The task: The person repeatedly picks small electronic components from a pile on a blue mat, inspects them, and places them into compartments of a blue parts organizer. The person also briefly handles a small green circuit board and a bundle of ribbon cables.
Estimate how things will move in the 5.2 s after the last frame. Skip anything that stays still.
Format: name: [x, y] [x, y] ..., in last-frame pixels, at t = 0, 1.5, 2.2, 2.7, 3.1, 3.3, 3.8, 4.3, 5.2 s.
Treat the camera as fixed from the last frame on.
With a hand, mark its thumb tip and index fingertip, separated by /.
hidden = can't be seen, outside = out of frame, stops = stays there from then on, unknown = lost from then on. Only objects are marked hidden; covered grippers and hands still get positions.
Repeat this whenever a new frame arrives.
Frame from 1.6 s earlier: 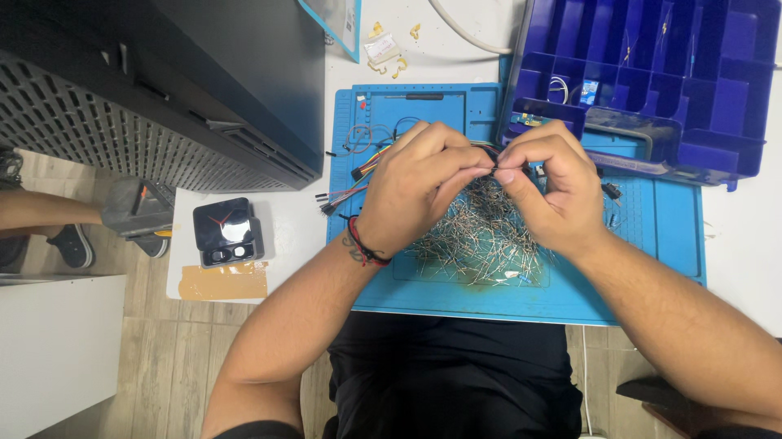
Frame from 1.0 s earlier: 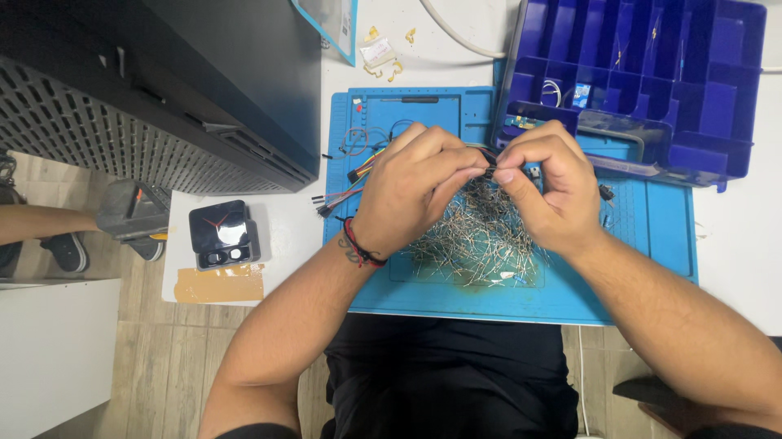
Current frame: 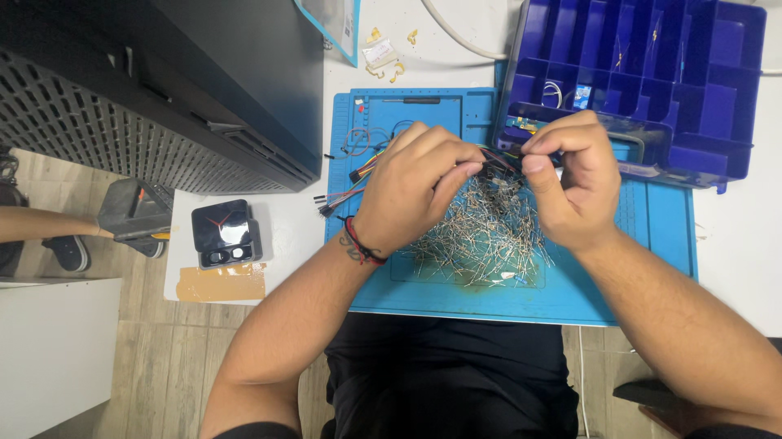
small resistor with wire leads: [518, 156] [705, 27] [652, 36] stops
left hand: [475, 163]/[484, 157] [455, 139]/[461, 135] [436, 128]/[447, 129] [426, 124]/[441, 124] [433, 127]/[445, 124] [443, 134]/[451, 133] [477, 186]/[486, 172] [475, 178]/[484, 172] [476, 176]/[478, 170]
right hand: [533, 152]/[535, 150] [702, 50]/[707, 60] [490, 189]/[492, 179] [450, 225]/[455, 215] [447, 226]/[459, 219] [455, 211]/[461, 210] [484, 184]/[488, 190] [480, 187]/[488, 183] [474, 198]/[497, 179]

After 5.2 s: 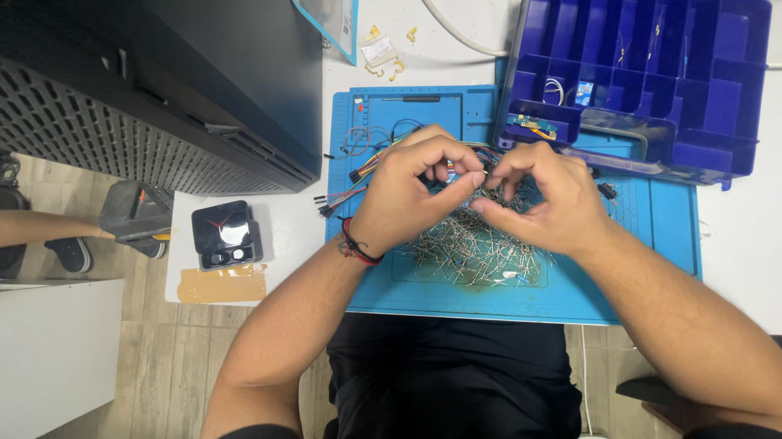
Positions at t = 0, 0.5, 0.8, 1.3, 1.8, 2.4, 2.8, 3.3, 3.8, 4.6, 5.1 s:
small resistor with wire leads: [481, 185] [488, 182] [493, 183] [495, 183] [495, 187] [495, 186] [495, 186] [495, 182] [485, 179] [490, 169] [491, 172]
left hand: [477, 175]/[480, 168] [482, 189]/[490, 177] [482, 189]/[489, 182] [482, 182]/[495, 175] [484, 186]/[495, 183] [485, 179]/[494, 178] [484, 181]/[492, 179] [483, 176]/[490, 173] [473, 176]/[468, 181] [485, 171]/[490, 160] [482, 168]/[490, 163]
right hand: [476, 197]/[499, 177] [491, 176]/[498, 179] [494, 178]/[502, 185] [491, 179]/[501, 185] [491, 183]/[504, 190] [493, 183]/[504, 189] [493, 185]/[500, 190] [498, 180]/[504, 184] [490, 176]/[500, 183] [500, 164]/[502, 168] [490, 173]/[498, 169]

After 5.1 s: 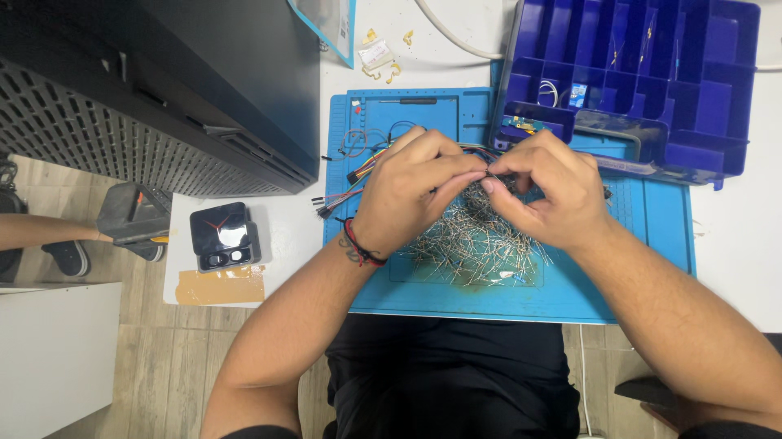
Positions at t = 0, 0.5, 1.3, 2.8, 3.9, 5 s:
left hand: [477, 169]/[485, 164] [473, 171]/[482, 168] [477, 172]/[485, 167] [475, 177]/[494, 165] [478, 168]/[481, 160] [488, 190]/[486, 180]
right hand: [486, 174]/[493, 170] [494, 168]/[494, 169] [488, 178]/[495, 180] [503, 164]/[495, 168] [643, 59]/[673, 47] [495, 204]/[494, 203]

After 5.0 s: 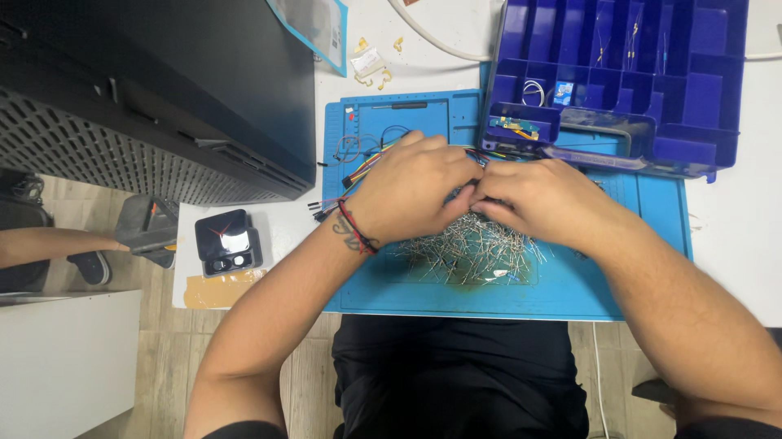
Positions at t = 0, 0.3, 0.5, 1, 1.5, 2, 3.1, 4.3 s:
small resistor with wire leads: hidden [468, 192] [468, 184] [475, 180] [581, 85] hidden hidden hidden
left hand: [473, 191]/[471, 182] [466, 199]/[476, 182] [459, 189]/[467, 179] [466, 185]/[475, 179] [466, 178]/[464, 153] [449, 185]/[440, 185] [473, 193]/[467, 194] [459, 178]/[464, 177]
right hand: [484, 205]/[483, 204] [478, 191]/[473, 191] [477, 181]/[471, 183] [482, 173]/[476, 172] [603, 77]/[595, 94] [611, 52]/[645, 15] [507, 165]/[494, 165] [489, 183]/[500, 184]

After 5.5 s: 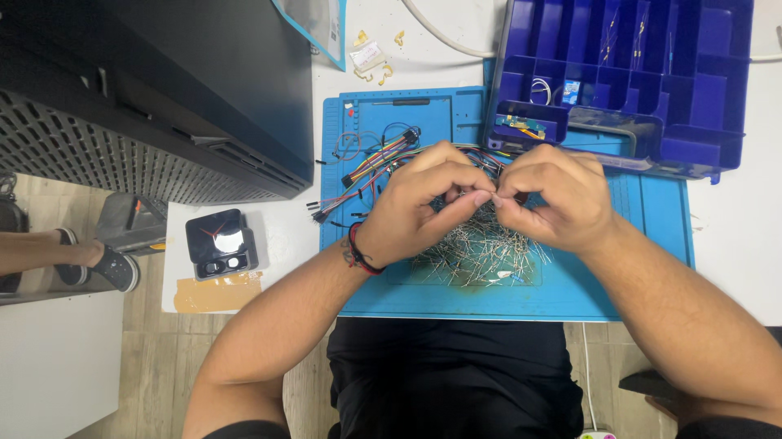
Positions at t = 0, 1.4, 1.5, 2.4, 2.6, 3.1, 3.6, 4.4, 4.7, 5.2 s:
small resistor with wire leads: [494, 195] [492, 193] [492, 191] [485, 185] [483, 185] [484, 180] [486, 180] [488, 180] [487, 181] [493, 179]
right hand: [486, 188]/[501, 194] [488, 186]/[502, 193] [488, 187]/[503, 192] [486, 184]/[491, 165] [488, 179]/[487, 152] [489, 181]/[489, 174] [489, 179]/[490, 175] [486, 179]/[490, 173] [487, 180]/[493, 176] [496, 175]/[502, 172]

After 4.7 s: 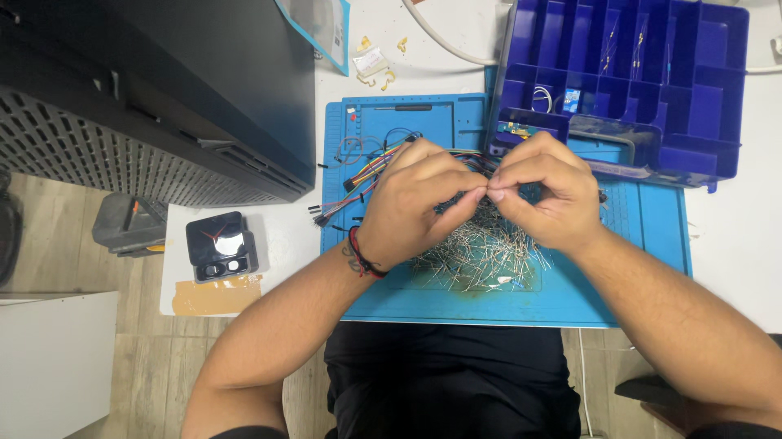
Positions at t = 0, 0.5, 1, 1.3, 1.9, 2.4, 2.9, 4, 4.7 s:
left hand: [482, 190]/[489, 184] [482, 189]/[491, 184] [480, 189]/[489, 184] [481, 188]/[489, 183] [478, 185]/[485, 181] [481, 187]/[491, 183] [477, 184]/[485, 180] [436, 182]/[468, 171] [452, 203]/[439, 221]
right hand: [487, 187]/[493, 183] [497, 182]/[502, 179] [495, 183]/[495, 184] [496, 182]/[499, 181] [501, 177]/[502, 177] [494, 180]/[495, 181] [490, 179]/[498, 182] [638, 70]/[637, 42] [541, 149]/[526, 147]

